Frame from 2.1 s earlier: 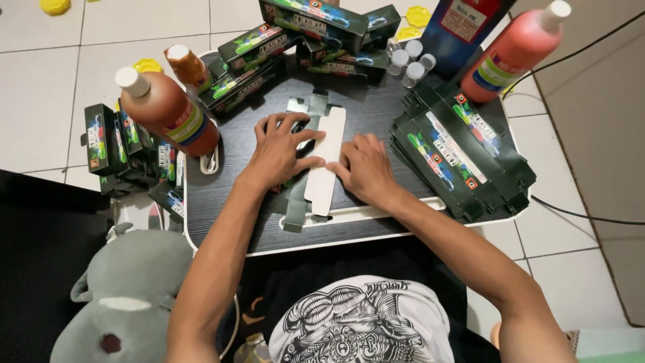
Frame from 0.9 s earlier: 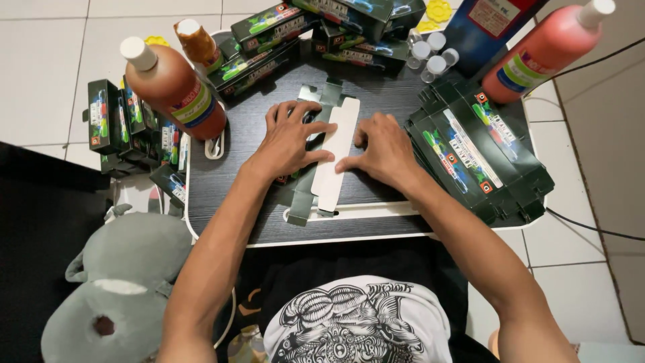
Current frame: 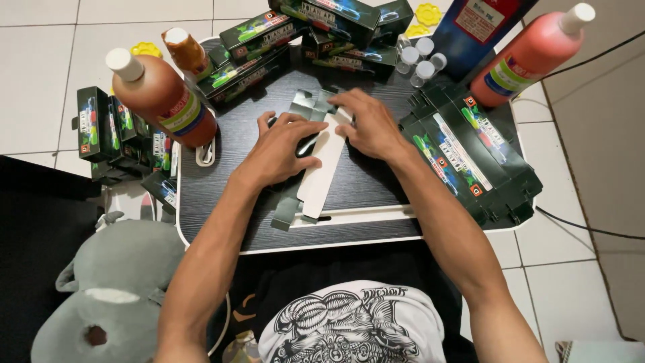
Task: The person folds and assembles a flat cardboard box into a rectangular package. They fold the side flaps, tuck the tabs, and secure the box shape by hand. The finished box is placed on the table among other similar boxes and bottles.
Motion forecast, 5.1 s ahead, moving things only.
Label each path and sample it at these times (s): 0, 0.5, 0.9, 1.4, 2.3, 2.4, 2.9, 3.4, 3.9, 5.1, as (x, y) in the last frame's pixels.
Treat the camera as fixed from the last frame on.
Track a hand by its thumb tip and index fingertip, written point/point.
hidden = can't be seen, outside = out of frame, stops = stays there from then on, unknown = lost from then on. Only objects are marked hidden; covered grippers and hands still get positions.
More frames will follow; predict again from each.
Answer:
flat cardboard box blank, dark green outside and white inside: (311, 157) (306, 134) (308, 130) (309, 134) (311, 119) (334, 122) (338, 156) (344, 165) stops
left hand: (319, 167)/(324, 129) (311, 149)/(313, 141) (316, 143)/(317, 148) (317, 164)/(302, 165) (305, 128)/(288, 119) (309, 117)/(297, 100) (299, 122)/(298, 109) (300, 127)/(301, 116) (312, 136)/(303, 136) (304, 135)/(299, 122)
right hand: (336, 132)/(329, 101) (345, 139)/(342, 119) (338, 141)/(340, 145) (352, 141)/(349, 140) (410, 105)/(422, 71) (390, 111)/(386, 86) (342, 141)/(366, 106) (327, 152)/(326, 132) (327, 151)/(326, 129) (315, 152)/(317, 122)

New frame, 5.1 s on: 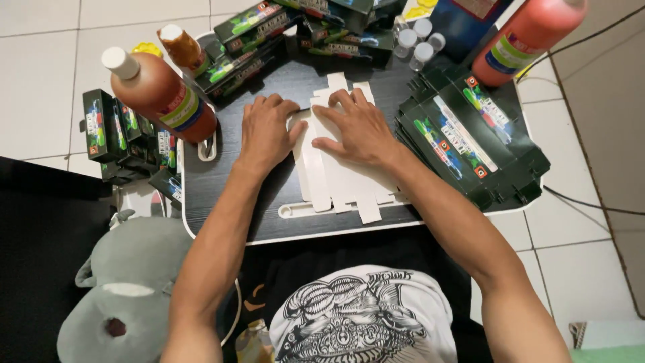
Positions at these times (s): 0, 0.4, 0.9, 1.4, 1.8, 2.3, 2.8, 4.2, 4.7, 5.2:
left hand: (303, 125)/(298, 112) (311, 123)/(300, 98) (313, 122)/(312, 103) (317, 133)/(309, 129) (315, 133)/(308, 130) (318, 130)/(308, 128) (323, 109)/(303, 103) (320, 114)/(332, 103) (318, 112)/(325, 112) (324, 114)/(325, 119)
right hand: (314, 141)/(315, 111) (322, 141)/(326, 108) (317, 142)/(320, 108) (317, 141)/(316, 118) (318, 139)/(327, 113) (315, 138)/(325, 112) (330, 137)/(334, 114) (336, 129)/(336, 105) (323, 145)/(331, 109) (322, 147)/(336, 104)

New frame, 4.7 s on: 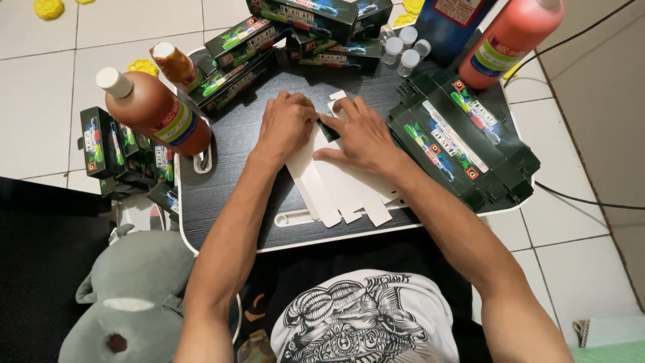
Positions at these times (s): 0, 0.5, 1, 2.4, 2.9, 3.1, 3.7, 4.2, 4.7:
left hand: (310, 121)/(316, 122) (316, 124)/(316, 128) (314, 125)/(316, 126) (307, 108)/(309, 89) (305, 110)/(304, 86) (314, 110)/(320, 106) (327, 126)/(327, 127) (323, 125)/(323, 125) (306, 110)/(307, 95)
right hand: (315, 154)/(321, 118) (314, 156)/(325, 114) (313, 151)/(323, 113) (339, 119)/(339, 76) (342, 106)/(338, 102) (347, 105)/(337, 101) (345, 122)/(334, 119) (351, 126)/(342, 112) (343, 125)/(336, 113)

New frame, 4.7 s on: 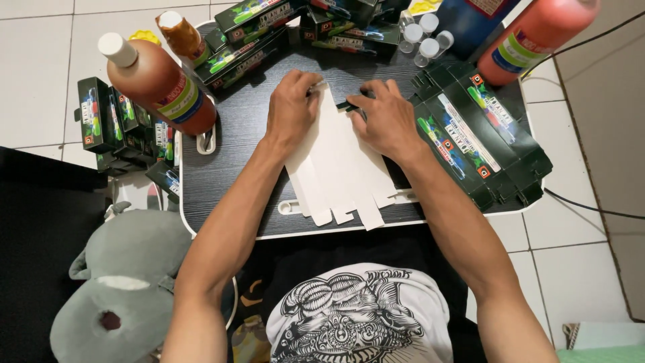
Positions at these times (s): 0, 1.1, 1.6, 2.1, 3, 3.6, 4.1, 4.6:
left hand: (317, 95)/(320, 79) (336, 103)/(334, 100) (331, 108)/(329, 109) (327, 109)/(327, 109) (309, 119)/(308, 107) (316, 135)/(311, 121) (300, 99)/(300, 92) (317, 124)/(307, 117)
right hand: (355, 114)/(349, 101) (354, 109)/(349, 101) (344, 112)/(336, 101) (341, 103)/(339, 105) (327, 107)/(327, 94) (330, 128)/(321, 117) (331, 113)/(351, 64) (338, 105)/(342, 88)

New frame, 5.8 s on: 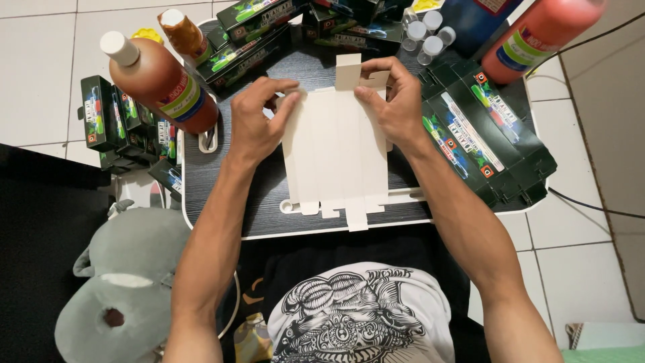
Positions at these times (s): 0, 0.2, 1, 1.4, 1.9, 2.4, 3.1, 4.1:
flat cardboard box blank, dark green outside and white inside: (335, 148) (333, 149) (336, 149) (333, 152) (334, 92) (325, 114) (326, 122) (314, 165)
left hand: (298, 94)/(296, 85) (286, 90)/(292, 90) (303, 98)/(300, 101) (298, 94)/(286, 71) (295, 111)/(277, 81) (278, 95)/(276, 81) (279, 94)/(265, 64) (330, 109)/(325, 101)
right hand: (355, 89)/(362, 70) (355, 89)/(362, 71) (355, 88)/(364, 76) (350, 97)/(361, 74) (402, 57)/(408, 56) (405, 49)/(387, 67) (368, 110)/(372, 93) (334, 114)/(334, 108)

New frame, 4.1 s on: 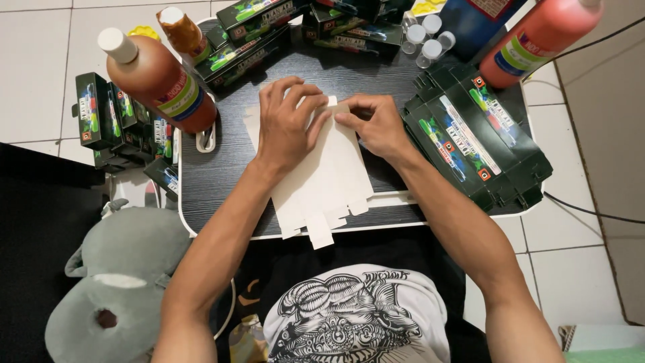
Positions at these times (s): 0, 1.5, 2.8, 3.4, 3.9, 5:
flat cardboard box blank, dark green outside and white inside: (312, 165) (319, 168) (320, 164) (325, 162) (329, 164) (335, 157)
left hand: (329, 110)/(324, 102) (334, 111)/(330, 92) (330, 106)/(326, 109) (315, 109)/(306, 73) (331, 115)/(323, 109) (329, 103)/(324, 108)
right hand: (333, 115)/(333, 109) (342, 106)/(343, 90) (338, 110)/(339, 110) (351, 112)/(337, 96) (346, 99)/(344, 95) (338, 102)/(343, 91)

